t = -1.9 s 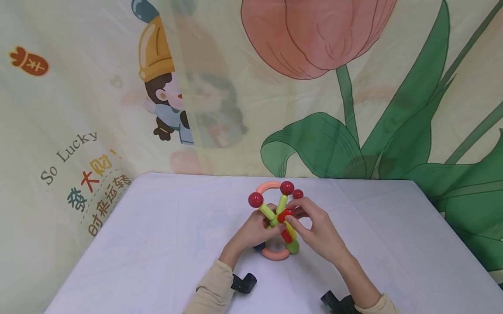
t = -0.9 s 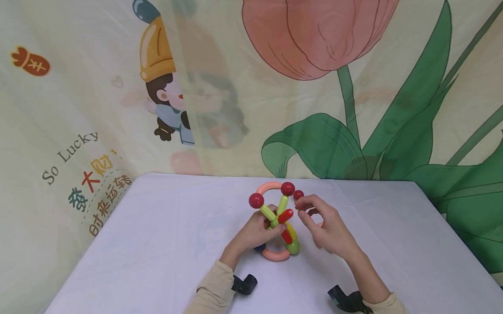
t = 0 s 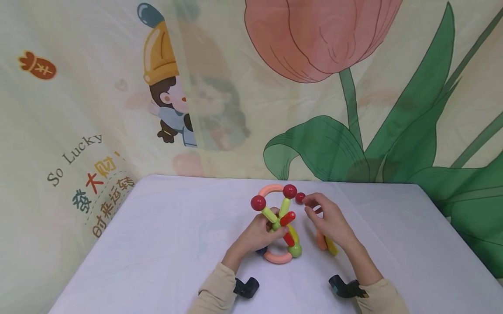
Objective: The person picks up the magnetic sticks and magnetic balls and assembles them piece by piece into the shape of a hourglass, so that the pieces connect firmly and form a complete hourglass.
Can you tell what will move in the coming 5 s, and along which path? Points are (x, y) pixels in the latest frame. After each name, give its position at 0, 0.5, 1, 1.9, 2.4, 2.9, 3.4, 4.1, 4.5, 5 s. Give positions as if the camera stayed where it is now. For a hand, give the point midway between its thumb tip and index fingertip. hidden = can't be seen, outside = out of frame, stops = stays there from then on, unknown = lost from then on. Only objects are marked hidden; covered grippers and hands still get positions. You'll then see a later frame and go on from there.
red magnetic ball: (300, 198) (300, 198) (300, 198) (302, 204) (309, 203) (310, 204) (311, 204) (308, 207) stops
right hand: (303, 206) (300, 202) (297, 198) (298, 206) (304, 204) (306, 204) (306, 204) (304, 205) stops

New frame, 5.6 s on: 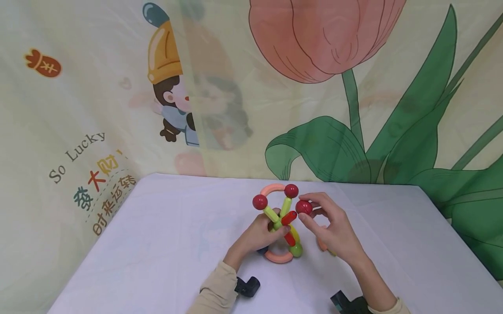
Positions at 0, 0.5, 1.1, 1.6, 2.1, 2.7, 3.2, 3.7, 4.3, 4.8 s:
right hand: (299, 209) (296, 213) (294, 213) (293, 214) (302, 209) (305, 209) (303, 217) (308, 228) (312, 235) (315, 237)

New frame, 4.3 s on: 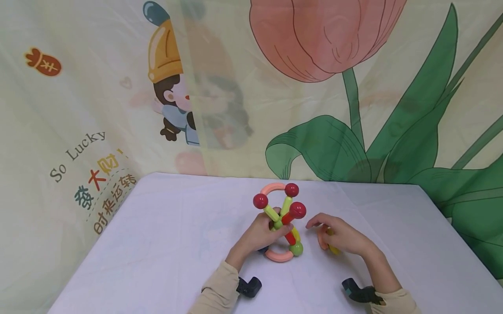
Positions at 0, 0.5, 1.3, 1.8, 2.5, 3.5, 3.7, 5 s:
pink curved magnetic stick: (321, 238) (320, 238) (315, 230) (312, 224) (312, 216) (308, 204) stops
right hand: (312, 234) (315, 236) (308, 233) (306, 225) (305, 214) (303, 203) stops

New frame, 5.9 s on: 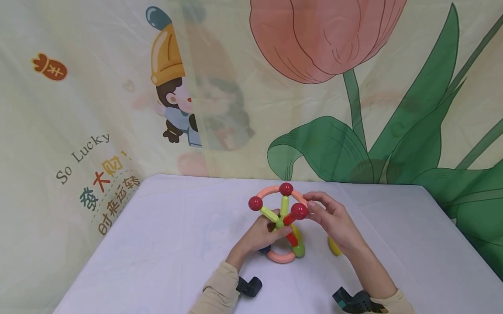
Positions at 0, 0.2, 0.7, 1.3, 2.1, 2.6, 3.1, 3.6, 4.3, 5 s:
red magnetic ball: (299, 211) (299, 211) (299, 207) (303, 203) (305, 199) (304, 199) (302, 198) (302, 193) stops
pink curved magnetic stick: (299, 197) (300, 196) (298, 193) (297, 189) (294, 189) (293, 188) (290, 188) (286, 187) stops
yellow curved magnetic stick: (333, 245) (333, 245) (333, 245) (333, 245) (333, 245) (333, 245) (333, 245) (333, 245) (325, 236) (327, 218)
red straight magnetic stick: (289, 219) (289, 219) (290, 216) (293, 212) (295, 210) (295, 210) (293, 209) (294, 207) stops
left hand: (289, 226) (291, 223) (291, 214) (286, 211) (286, 212) (285, 214) (283, 213) (283, 210) stops
right hand: (304, 201) (303, 202) (304, 200) (306, 197) (310, 199) (309, 199) (313, 216) (328, 239) (326, 236) (324, 217)

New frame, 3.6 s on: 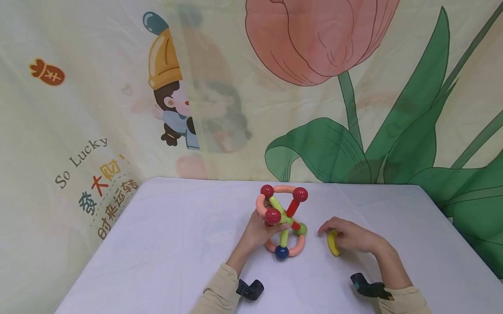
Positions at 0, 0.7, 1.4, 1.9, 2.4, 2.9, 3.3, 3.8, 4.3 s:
yellow curved magnetic stick: (332, 242) (323, 236) (324, 219) (324, 214) (318, 211) (313, 212) (310, 213) stops
right hand: (326, 240) (324, 236) (322, 218) (321, 212) (315, 209) (312, 206) stops

